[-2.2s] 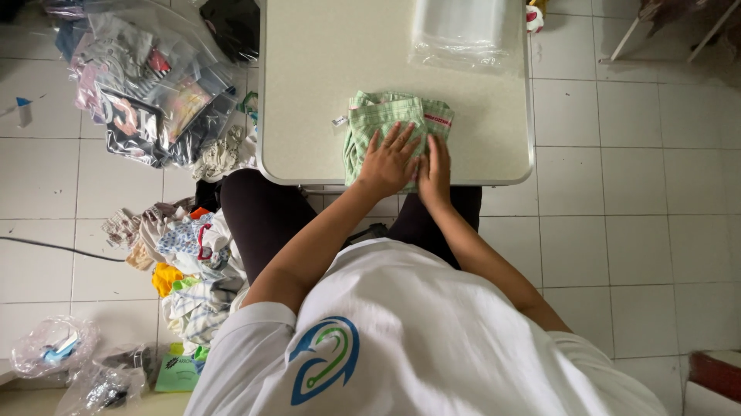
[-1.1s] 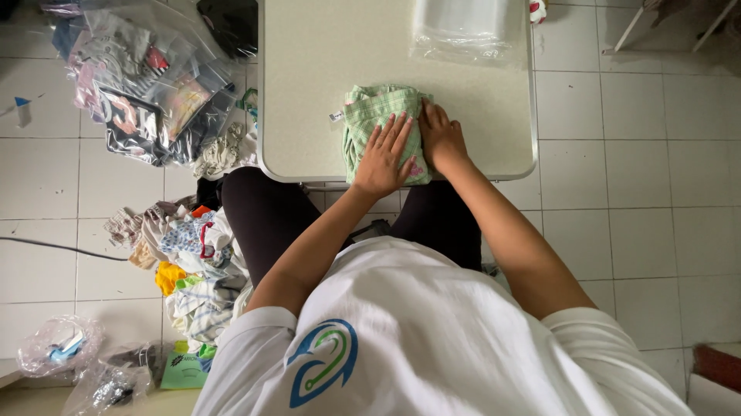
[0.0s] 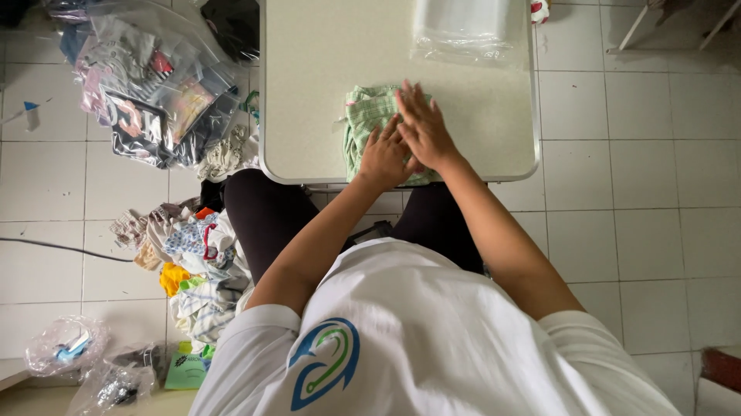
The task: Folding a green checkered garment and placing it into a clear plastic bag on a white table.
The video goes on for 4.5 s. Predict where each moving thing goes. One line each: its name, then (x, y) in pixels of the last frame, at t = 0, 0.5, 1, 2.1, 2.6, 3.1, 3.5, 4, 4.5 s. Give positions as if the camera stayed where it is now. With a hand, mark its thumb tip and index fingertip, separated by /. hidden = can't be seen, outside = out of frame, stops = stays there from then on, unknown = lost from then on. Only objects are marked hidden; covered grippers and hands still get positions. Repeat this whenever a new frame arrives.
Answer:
pack of clear plastic bags: (463, 27) (463, 27) (463, 27) (463, 27) (463, 27) outside outside (495, 12) (507, 50)
left hand: (420, 155)/(418, 123) (376, 141)/(384, 122) (319, 140)/(317, 124) (328, 150)/(323, 141) (332, 150)/(325, 140) (335, 153)/(327, 143) (334, 151)/(328, 142) (474, 147)/(482, 131) (491, 147)/(487, 130)
right hand: (405, 117)/(403, 89) (415, 103)/(401, 83) (376, 145)/(383, 114) (456, 75)/(463, 53) (458, 44)/(465, 13) (460, 24)/(461, 27) (469, 47)/(469, 48) (496, 83)/(496, 83) (506, 137)/(507, 138)

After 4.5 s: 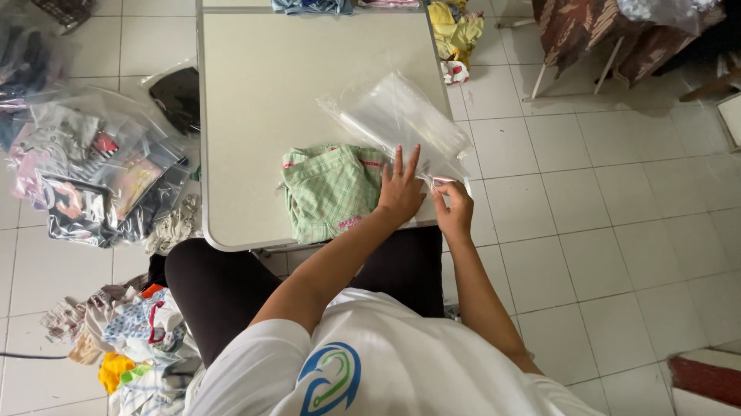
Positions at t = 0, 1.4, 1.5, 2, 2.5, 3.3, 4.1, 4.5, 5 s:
pack of clear plastic bags: (401, 125) (385, 126) (384, 126) (387, 122) (387, 118) (379, 110) (373, 70) (372, 77) (372, 77)
single clear plastic bag: hidden hidden hidden hidden hidden (481, 192) (285, 284) (279, 273) (278, 269)
left hand: (424, 198)/(418, 183) (425, 180)/(427, 162) (421, 178)/(419, 160) (405, 167)/(396, 153) (403, 165)/(398, 162) (488, 206)/(485, 207) (209, 275)/(236, 282) (240, 243)/(226, 248) (305, 194)/(294, 200)
right hand: (432, 189)/(433, 190) (404, 183)/(419, 171) (403, 183)/(419, 170) (405, 185)/(417, 171) (410, 183)/(416, 162) (415, 162)/(417, 158) (422, 77)/(448, 71) (382, 191)/(402, 175) (368, 184)/(382, 168)

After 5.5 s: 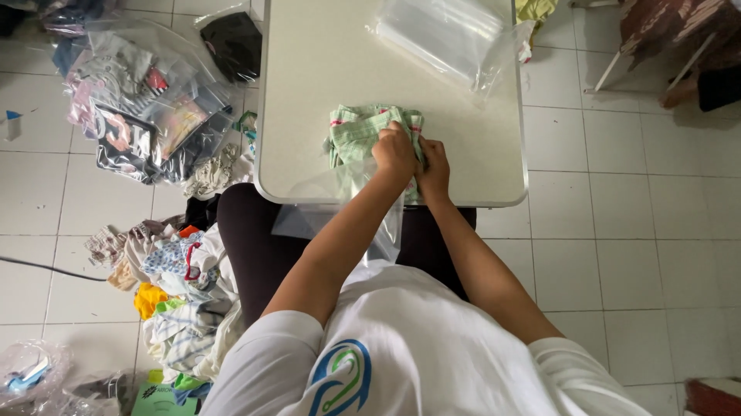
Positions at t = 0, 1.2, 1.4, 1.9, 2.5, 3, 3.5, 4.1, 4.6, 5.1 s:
green checkered garment: (377, 150) (360, 149) (360, 153) (372, 154) (374, 152) (377, 152) stops
single clear plastic bag: (345, 214) (324, 227) (310, 234) (312, 230) (319, 230) (309, 243) (306, 245) (309, 250) (363, 240) (349, 245)
left hand: (407, 155)/(394, 139) (379, 152)/(377, 146) (334, 152)/(323, 140) (339, 174)/(350, 152) (320, 158)/(320, 145) (370, 192)/(365, 167) (354, 183)/(344, 164) (343, 186)/(340, 172) (357, 220)/(352, 204) (242, 208)/(271, 199)
right hand: (417, 156)/(418, 134) (377, 135)/(377, 110) (360, 147)/(367, 118) (357, 145)/(365, 119) (352, 138)/(371, 116) (358, 149)/(374, 122) (355, 147)/(373, 120) (338, 247)/(358, 188) (346, 281)/(350, 206) (377, 244)/(358, 233)

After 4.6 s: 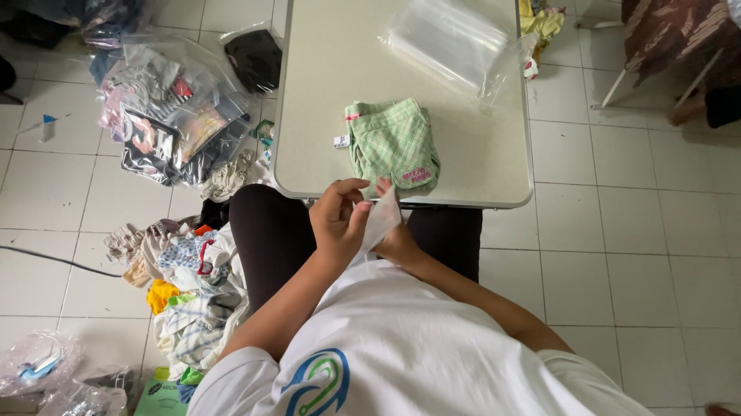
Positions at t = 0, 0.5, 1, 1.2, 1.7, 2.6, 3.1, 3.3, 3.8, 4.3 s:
single clear plastic bag: (373, 225) (360, 223) (364, 215) (364, 212) (411, 185) (353, 165) (371, 179) (376, 176) (380, 162) (378, 158)
left hand: (368, 199)/(364, 185) (264, 182)/(290, 176) (273, 208)/(303, 201) (283, 217)/(298, 204) (323, 185)/(372, 187) (320, 181)/(298, 129) (343, 195)/(344, 190) (330, 191)/(285, 190) (387, 231)/(386, 218) (381, 227)/(382, 224)
right hand: (355, 267)/(361, 198) (386, 233)/(368, 225) (365, 232)/(363, 230) (380, 220)/(380, 219) (470, 179)/(462, 178) (472, 182)/(440, 149) (417, 209)/(412, 209) (418, 210)/(416, 210) (386, 213)/(395, 217) (382, 219)/(394, 222)

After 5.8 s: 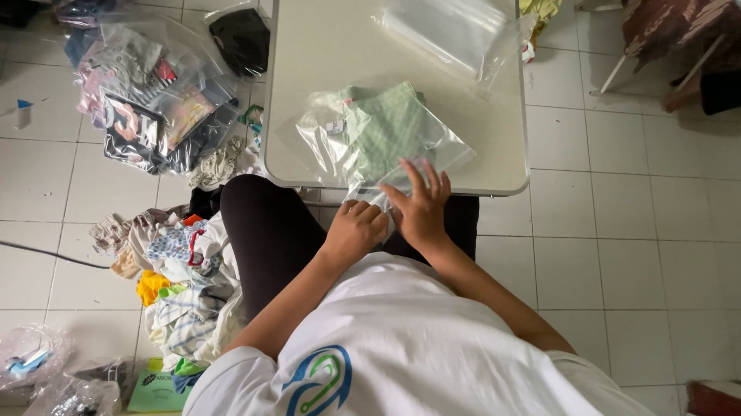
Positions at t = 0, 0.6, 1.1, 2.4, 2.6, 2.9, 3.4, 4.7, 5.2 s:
green checkered garment: (387, 132) (387, 132) (387, 132) (386, 135) (389, 140) (393, 143) (386, 149) (448, 142) (399, 187)
single clear plastic bag: (380, 144) (349, 140) (368, 140) (301, 76) (288, 91) (304, 72) (310, 87) (295, 118) (389, 109)
left hand: (381, 221)/(377, 223) (302, 198)/(294, 191) (343, 201)/(338, 197) (330, 135)/(345, 142) (342, 128)/(355, 129) (364, 131)/(361, 135) (376, 137)/(368, 153) (346, 158)/(350, 123) (379, 175)/(380, 174)
right hand: (391, 196)/(385, 181) (432, 165)/(428, 164) (434, 163)/(448, 147) (396, 141)/(425, 136) (400, 147)/(421, 141) (409, 146)/(426, 112) (380, 175)/(394, 111) (436, 151)/(476, 111) (423, 201)/(409, 143)

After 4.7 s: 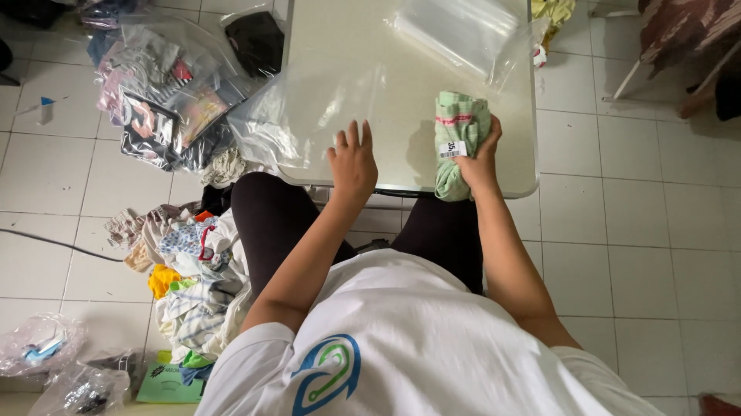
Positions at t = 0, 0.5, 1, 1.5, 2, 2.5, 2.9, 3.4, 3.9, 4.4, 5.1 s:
green checkered garment: (460, 144) (410, 188) (420, 190) (420, 178) (419, 166) (416, 165) (406, 175) (402, 172) (400, 163) (397, 147) (373, 137)
single clear plastic bag: (310, 118) (402, 111) (371, 105) (364, 97) (374, 98) (389, 102) (347, 105) (377, 113) (398, 110) (378, 122) (367, 122)
left hand: (358, 158)/(363, 124) (390, 176)/(391, 174) (378, 153)/(382, 150) (381, 152)/(387, 141) (388, 153)/(397, 144) (398, 161)/(410, 158) (394, 158)/(400, 134) (423, 161)/(432, 151) (359, 160)/(346, 142) (377, 190)/(374, 193) (352, 186)/(365, 191)
right hand: (448, 153)/(488, 114) (433, 202)/(421, 145) (435, 205)/(422, 156) (422, 193)/(416, 146) (424, 176)/(437, 131) (409, 167)/(430, 138) (396, 173)/(405, 147) (388, 182)/(396, 153) (394, 172)/(424, 133) (391, 151)/(425, 112) (395, 144)/(406, 118)

